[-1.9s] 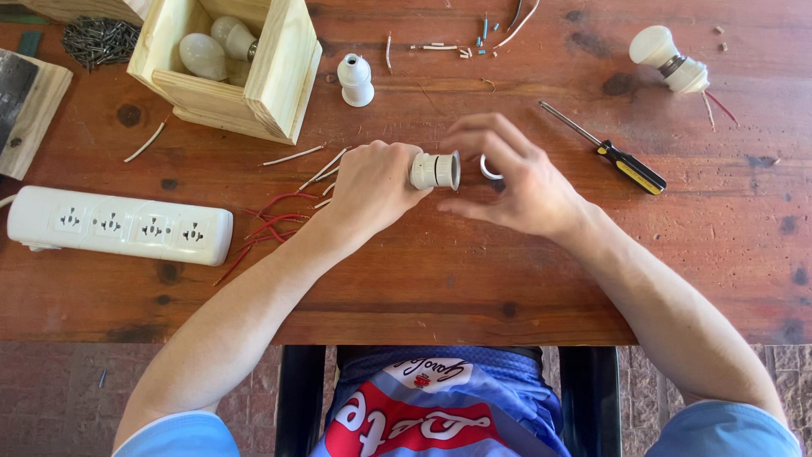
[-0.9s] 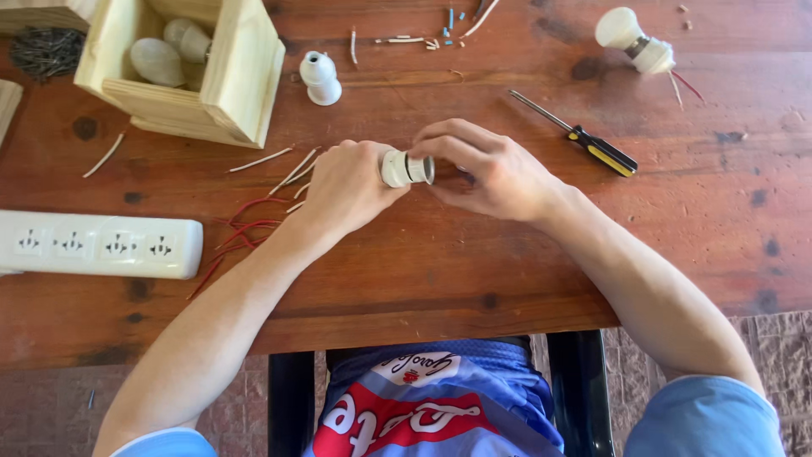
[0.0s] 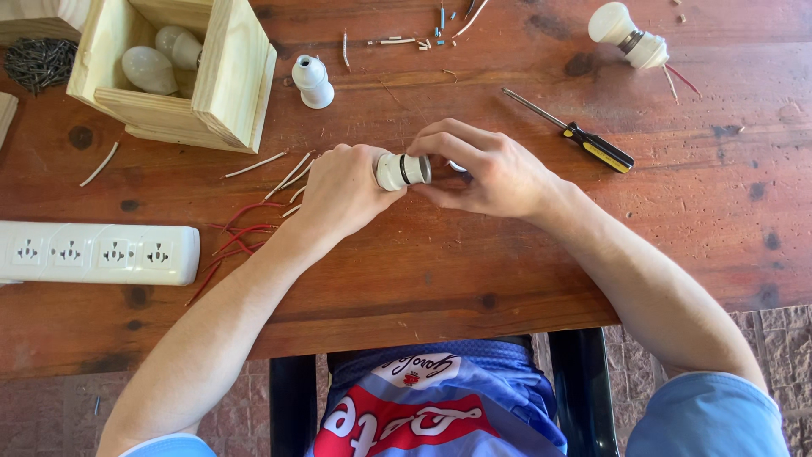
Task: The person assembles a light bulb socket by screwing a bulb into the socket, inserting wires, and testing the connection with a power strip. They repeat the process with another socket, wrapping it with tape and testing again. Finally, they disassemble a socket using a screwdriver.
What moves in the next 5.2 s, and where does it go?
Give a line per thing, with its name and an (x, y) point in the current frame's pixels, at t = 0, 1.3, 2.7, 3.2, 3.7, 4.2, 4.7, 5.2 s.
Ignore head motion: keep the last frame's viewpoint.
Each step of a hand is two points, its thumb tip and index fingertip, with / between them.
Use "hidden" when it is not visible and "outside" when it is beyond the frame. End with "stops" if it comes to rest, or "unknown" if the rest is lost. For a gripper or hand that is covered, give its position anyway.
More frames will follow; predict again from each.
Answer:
white lamp socket without wires: (400, 171) (415, 151) (372, 109) stops
white lamp socket with red and white wires: (646, 49) (646, 49) (631, 34) (465, 165) (455, 156) (447, 156) (429, 151) (440, 158)
small white light bulb: (612, 24) (612, 24) (597, 5) (417, 155) (412, 152) (407, 149) (384, 146) (397, 168)
left hand: (406, 183)/(381, 190) (416, 168)/(416, 129) (383, 136)/(360, 75) (439, 185)/(437, 122) (430, 175)/(419, 124) (424, 172)/(412, 119) (408, 146)/(395, 141) (409, 140)/(419, 151)
right hand: (411, 186)/(407, 153) (426, 146)/(427, 143) (608, 53)/(620, 25) (469, 175)/(454, 178) (448, 184)/(432, 149) (449, 177)/(439, 136) (434, 162)/(436, 129) (445, 132)/(443, 136)

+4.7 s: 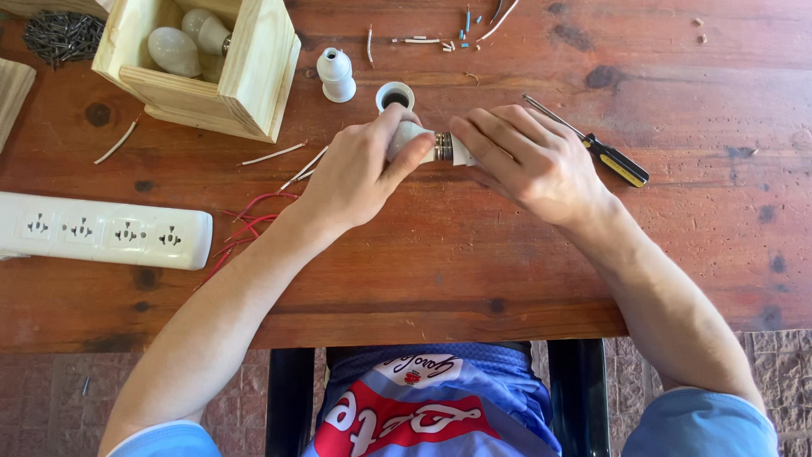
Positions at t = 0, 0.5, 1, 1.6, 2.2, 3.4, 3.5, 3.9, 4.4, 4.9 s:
white lamp socket with red and white wires: (459, 149) (467, 157) (480, 152) (481, 154) (487, 139) (515, 108) (520, 107) (530, 94) (476, 140) (469, 139)
small white light bulb: (410, 142) (421, 165) (429, 162) (431, 164) (424, 157) (443, 180) (456, 177) (478, 141) (512, 88) (512, 88)
white socket collar ring: (483, 152) (483, 152) (483, 152) (483, 152) (483, 152) (483, 152) (483, 152) (490, 144) (442, 138) (442, 135)
left hand: (432, 144)/(416, 138) (433, 137)/(438, 150) (427, 128)/(433, 194) (423, 127)/(437, 195) (412, 121)/(424, 194) (469, 206)/(448, 141) (489, 194)/(466, 131) (493, 164)/(490, 126) (452, 168)/(441, 113) (447, 166)/(442, 106)
right hand: (457, 161)/(460, 129) (470, 132)/(466, 136) (501, 120)/(477, 126) (470, 174)/(459, 127) (481, 133)/(463, 128) (507, 124)/(500, 93) (506, 118)/(503, 92) (512, 111)/(527, 70) (460, 151)/(467, 118) (462, 145)/(459, 120)

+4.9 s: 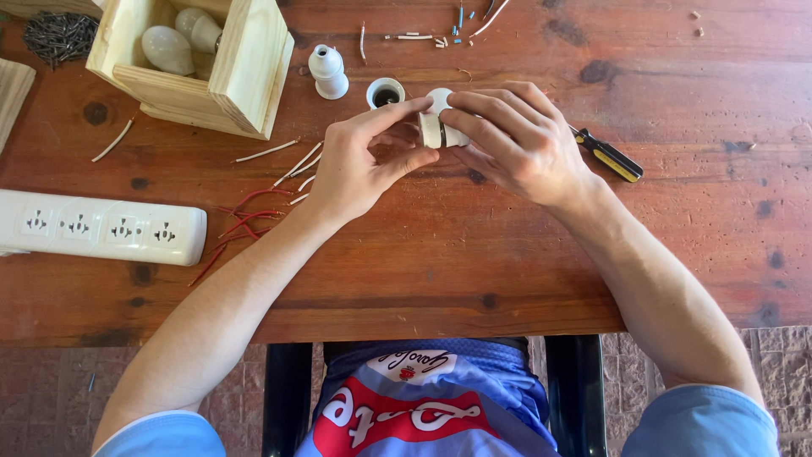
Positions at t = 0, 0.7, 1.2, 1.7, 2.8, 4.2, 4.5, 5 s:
white lamp socket without wires: (386, 95) (386, 95) (386, 95) (386, 95) (386, 95) (386, 95) (386, 95) (423, 140)
white lamp socket with red and white wires: (454, 132) (455, 133) (456, 136) (454, 137) (450, 141) (462, 150) (504, 90) (481, 86)
white socket collar ring: (430, 129) (429, 130) (431, 135) (431, 132) (427, 138) (435, 150) (487, 82) (472, 74)
left hand: (437, 161)/(431, 100) (434, 145)/(428, 83) (440, 154)/(443, 112) (435, 160)/(430, 106) (436, 162)/(431, 114) (436, 171)/(445, 128) (454, 185)/(452, 128) (420, 162)/(422, 126)
right hand: (451, 140)/(448, 115) (443, 156)/(449, 113) (446, 158)/(450, 113) (445, 159)/(445, 117) (441, 161)/(441, 123) (447, 174)/(448, 130) (492, 106)/(503, 80) (478, 100)/(476, 71)

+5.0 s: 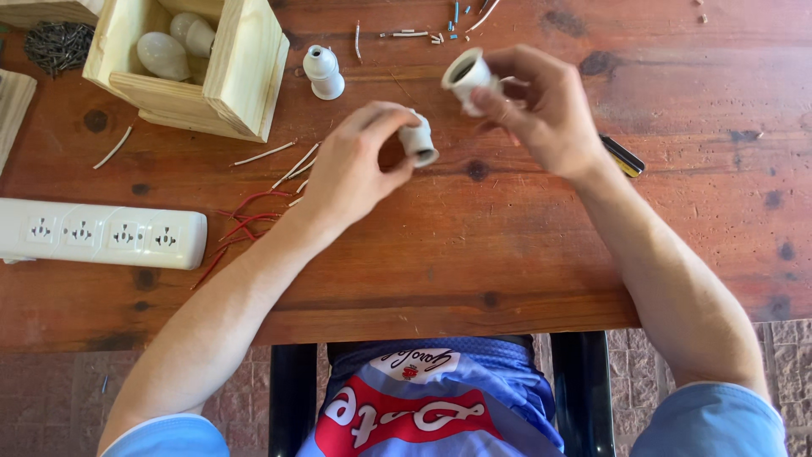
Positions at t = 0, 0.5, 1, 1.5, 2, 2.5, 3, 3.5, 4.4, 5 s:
white lamp socket without wires: (417, 140) (390, 94) (329, 3) stops
white lamp socket with red and white wires: (475, 84) (517, 64) (458, 125) (471, 102) (458, 120) (458, 123) (458, 127) (460, 133) (452, 123) (451, 120)
small white light bulb: (490, 81) (490, 81) (426, 154) (390, 117) (393, 116) (400, 123) (397, 129) (408, 132) (396, 122) (395, 125)
white socket collar ring: (464, 71) (511, 52) (446, 114) (458, 99) (440, 120) (443, 123) (442, 126) (444, 130) (436, 123) (437, 119)
left hand: (416, 162)/(418, 125) (389, 144)/(396, 116) (430, 182)/(426, 103) (411, 137)/(398, 91) (416, 137)/(405, 88) (416, 147)/(416, 97) (417, 151)/(411, 111) (415, 148)/(416, 118) (412, 147)/(408, 109) (423, 151)/(403, 105)
right hand: (472, 98)/(470, 68) (508, 65)/(514, 55) (461, 126)/(448, 119) (467, 125)/(469, 95) (456, 140)/(452, 101) (454, 142)/(447, 109) (452, 147)/(444, 103) (440, 169)/(442, 110) (449, 139)/(445, 107) (439, 147)/(440, 96)

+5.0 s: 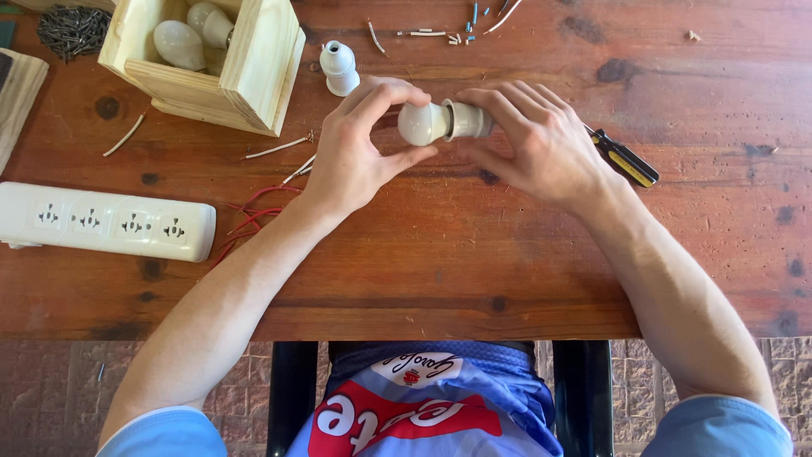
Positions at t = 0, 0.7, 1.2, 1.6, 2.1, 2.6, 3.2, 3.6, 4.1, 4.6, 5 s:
left hand: (440, 151)/(423, 103) (431, 136)/(416, 99) (429, 131)/(415, 98) (435, 133)/(416, 98) (433, 132)/(415, 110) (436, 152)/(424, 103) (434, 152)/(419, 103) (435, 152)/(421, 104) (440, 154)/(418, 110) (435, 164)/(425, 106) (436, 147)/(427, 103)
right hand: (456, 148)/(460, 96) (460, 134)/(487, 94) (459, 139)/(476, 94) (460, 149)/(468, 113) (463, 133)/(471, 109) (456, 148)/(465, 113) (452, 142)/(464, 107) (454, 154)/(460, 110) (458, 132)/(472, 106) (461, 160)/(460, 115) (456, 151)/(454, 112)

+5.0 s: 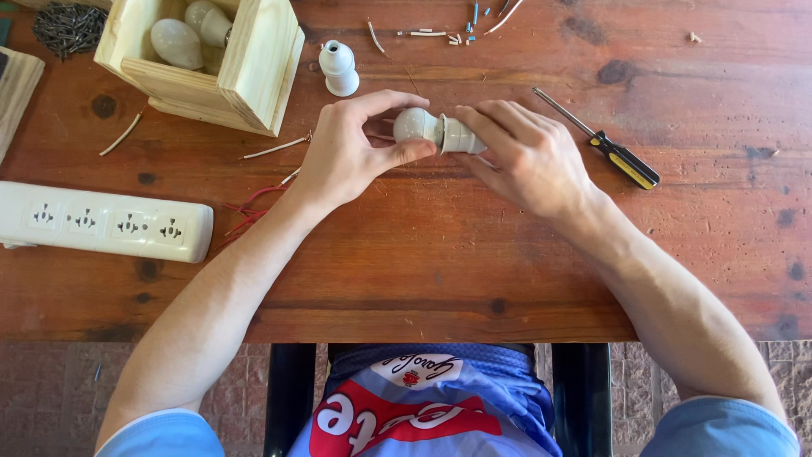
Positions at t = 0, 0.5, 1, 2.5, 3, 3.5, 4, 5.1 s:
white lamp socket with red and white wires: (462, 136) (464, 138) (451, 147) (469, 153) (467, 150) (452, 143) (478, 107) (126, 205)
small white light bulb: (416, 128) (418, 128) (411, 134) (421, 146) (420, 143) (429, 112) (517, 48) (134, 159)
white socket collar ring: (448, 135) (450, 136) (438, 143) (451, 150) (450, 148) (445, 134) (491, 88) (128, 189)
left hand: (436, 149)/(428, 105) (437, 142)/(429, 98) (424, 134)/(418, 126) (439, 158)/(432, 123) (438, 161)/(433, 118) (432, 157)/(412, 80) (442, 172)/(447, 115) (122, 233)/(121, 228)
right hand: (456, 153)/(455, 114) (457, 159)/(459, 116) (446, 162)/(441, 122) (453, 173)/(446, 126) (451, 175)/(448, 127) (443, 182)/(452, 127) (474, 128)/(481, 98) (127, 234)/(113, 198)

